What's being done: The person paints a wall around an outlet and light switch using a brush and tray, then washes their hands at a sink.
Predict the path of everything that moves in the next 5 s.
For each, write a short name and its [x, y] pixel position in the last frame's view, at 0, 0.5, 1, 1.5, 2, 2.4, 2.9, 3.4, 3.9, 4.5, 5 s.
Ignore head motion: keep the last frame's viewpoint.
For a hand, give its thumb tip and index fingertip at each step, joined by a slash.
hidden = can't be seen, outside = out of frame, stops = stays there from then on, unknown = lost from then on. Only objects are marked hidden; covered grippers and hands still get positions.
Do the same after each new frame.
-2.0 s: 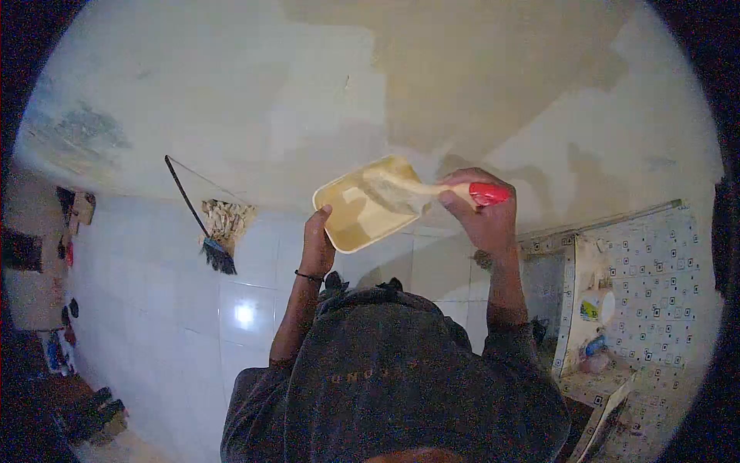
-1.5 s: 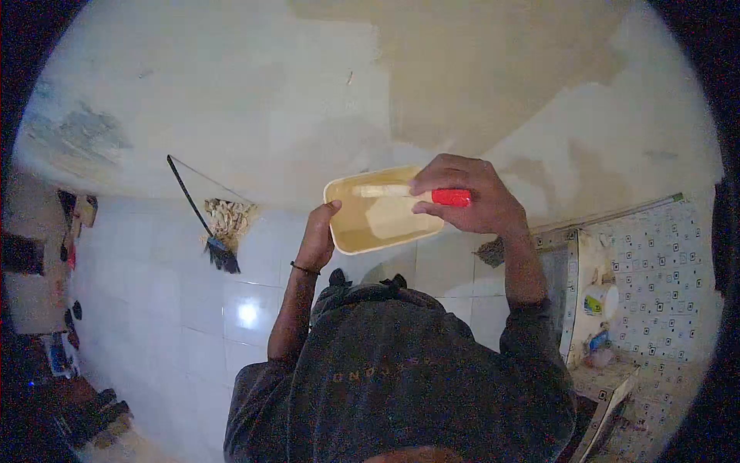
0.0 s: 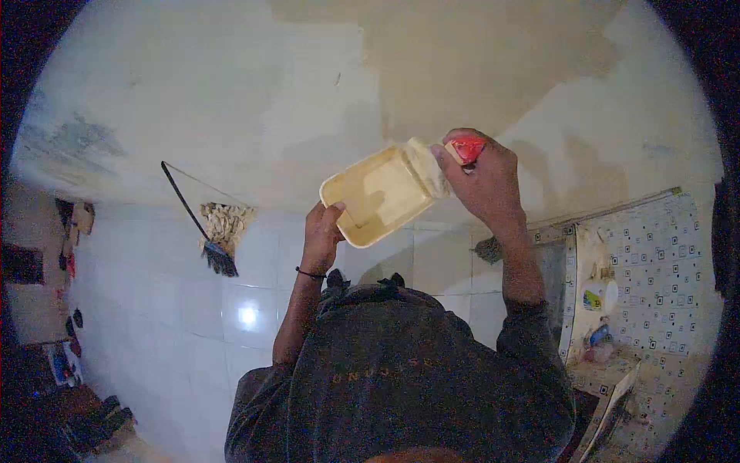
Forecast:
wide paintbrush with red-tipped handle: [435, 163] [392, 185] [389, 185] [375, 184] [369, 26] hidden [288, 68] [378, 128] [481, 24] [397, 149] [482, 51]
cream plastic paint tray: [377, 196] [379, 201] [378, 198] [348, 219] [331, 188] [284, 183] [231, 169] [275, 164] [367, 169] [296, 162] [326, 137]
left hand: [338, 203]/[344, 194] [341, 203]/[349, 196] [339, 199]/[352, 192] [302, 216]/[324, 209] [280, 197]/[301, 190] [235, 193]/[258, 187] [186, 179]/[209, 171] [224, 180]/[245, 168] [318, 189]/[328, 174] [258, 183]/[263, 170] [274, 146]/[289, 139]
right hand: [442, 148]/[453, 146] [408, 155]/[416, 154] [405, 152]/[411, 156] [401, 154]/[410, 150] [369, 20]/[374, 10] unknown

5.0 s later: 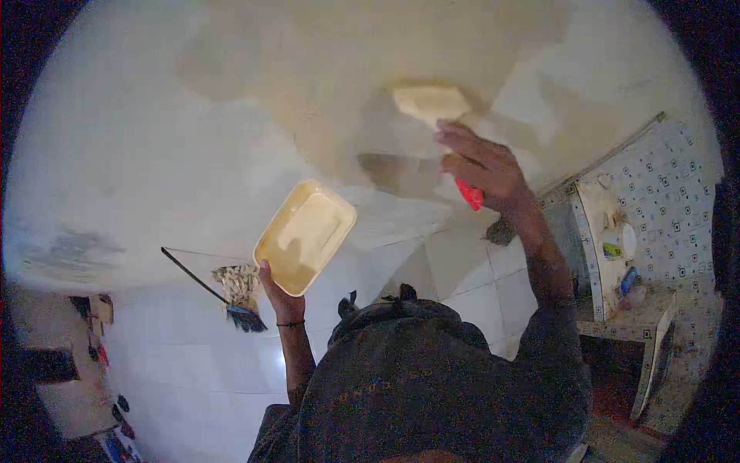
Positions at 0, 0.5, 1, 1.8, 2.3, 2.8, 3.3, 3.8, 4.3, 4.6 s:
wide paintbrush with red-tipped handle: [437, 113] [472, 168] [471, 176] [532, 57] [285, 174] [253, 229] [41, 145] [282, 208] [286, 195] [94, 124]
cream plastic paint tray: [305, 236] [388, 238] [404, 231] [317, 244] [240, 270] [208, 301] [210, 308] [231, 303] [233, 296] [229, 302]
left hand: [261, 265]/[273, 247] [360, 270]/[354, 250] [377, 262]/[374, 244] [269, 273]/[281, 255] [207, 303]/[221, 282] [183, 331]/[194, 313] [185, 340]/[195, 320] [209, 338]/[212, 319] [205, 329]/[215, 309] [201, 338]/[211, 317]
right hand: [453, 176]/[444, 162] [477, 208]/[475, 203] [478, 205]/[471, 197] [511, 118]/[512, 110] [292, 230]/[281, 223] [265, 254]/[251, 250] [92, 208]/[69, 210] [297, 256]/[285, 251] [301, 231]/[290, 226] [149, 207]/[128, 197]

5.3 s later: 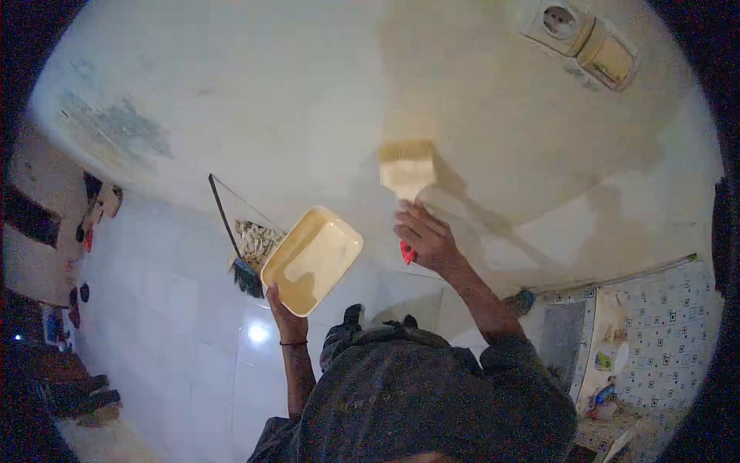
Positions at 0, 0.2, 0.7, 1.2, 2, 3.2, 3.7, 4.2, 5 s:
wide paintbrush with red-tipped handle: [407, 183] [411, 228] [439, 263] [423, 274] [400, 290] [407, 285] [432, 262] [441, 241] [460, 188]
cream plastic paint tray: [312, 259] [314, 261] [384, 270] [404, 276] [396, 290] [398, 284] [391, 267] [388, 255] [412, 231]
left hand: [269, 284]/[283, 268] [272, 285]/[284, 271] [353, 271]/[366, 266] [371, 269]/[383, 266] [365, 267]/[375, 272] [362, 263]/[377, 266] [361, 254]/[375, 252] [359, 249]/[371, 247] [381, 222]/[392, 221]
right hand: [406, 231]/[402, 226] [418, 234]/[421, 227] [491, 253]/[490, 248] [458, 261]/[457, 255] [423, 294]/[428, 287] [434, 292]/[437, 288] [458, 283]/[463, 275] [465, 273]/[472, 263] [484, 223]/[493, 215]

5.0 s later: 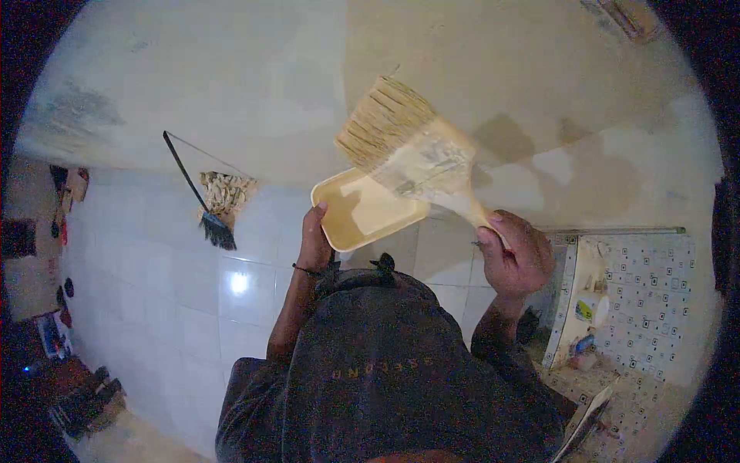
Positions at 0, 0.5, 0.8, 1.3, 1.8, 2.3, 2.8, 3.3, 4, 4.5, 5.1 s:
wide paintbrush with red-tipped handle: [434, 168] [381, 203] [394, 213] [367, 244] [370, 237] [386, 242] [481, 275] [532, 304] [586, 293] [592, 287] [592, 271]
cream plastic paint tray: [367, 208] [352, 232] [349, 226] [356, 238] [360, 235] [377, 236] [473, 266] [528, 294] [584, 285] [590, 278] [591, 266]
left hand: [321, 202]/[340, 194] [288, 271]/[309, 257] [307, 260]/[326, 246] [302, 230]/[318, 229] [328, 211]/[347, 213] [404, 212]/[414, 215] [576, 304]/[570, 302] [605, 321]/[599, 322] [643, 289]/[642, 288] [640, 285]/[639, 283] [634, 263]/[633, 261]
right hand: [470, 228]/[487, 218] [389, 328]/[397, 318] [429, 290]/[435, 277] [393, 269]/[398, 258] [444, 243]/[443, 230] [455, 280]/[462, 263] [575, 356]/[576, 342] [597, 360]/[596, 354] [639, 313]/[636, 314] [639, 305]/[635, 304] [638, 280]/[635, 280]

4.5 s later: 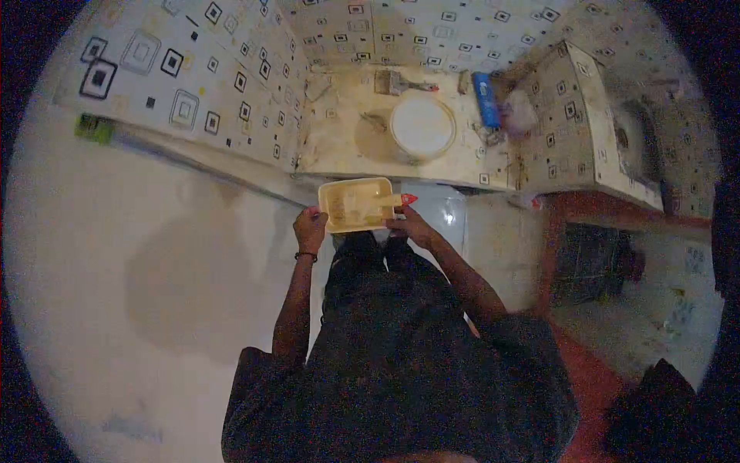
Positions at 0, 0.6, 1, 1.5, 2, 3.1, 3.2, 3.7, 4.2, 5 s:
wide paintbrush with red-tipped handle: [372, 204] [352, 147] [354, 140] [356, 143] [356, 143] hidden hidden hidden hidden hidden
cream plastic paint tray: [356, 205] [344, 147] [346, 141] [351, 134] [351, 134] [351, 134] [351, 134] [351, 134] hidden hidden
pink faucet handle: hidden hidden hidden hidden hidden [679, 111] [679, 111] [679, 111] [667, 104] [641, 95]
left hand: [323, 214]/[318, 212] [300, 104]/[298, 105] [308, 93]/[306, 94] [346, 135]/[344, 132] [471, 199]/[468, 199] [671, 171]/[667, 175] [676, 169]/[672, 174] [684, 176]/[681, 176] [691, 170]/[685, 169] [696, 153]/[691, 150]
right hand: [385, 221]/[385, 211] [334, 94]/[338, 94] [336, 98]/[340, 92] [432, 143]/[437, 142] [545, 272]/[542, 270] [683, 176]/[679, 172] [686, 170]/[682, 164] [690, 142]/[687, 137] [686, 118]/[682, 115] [690, 128]/[687, 126]

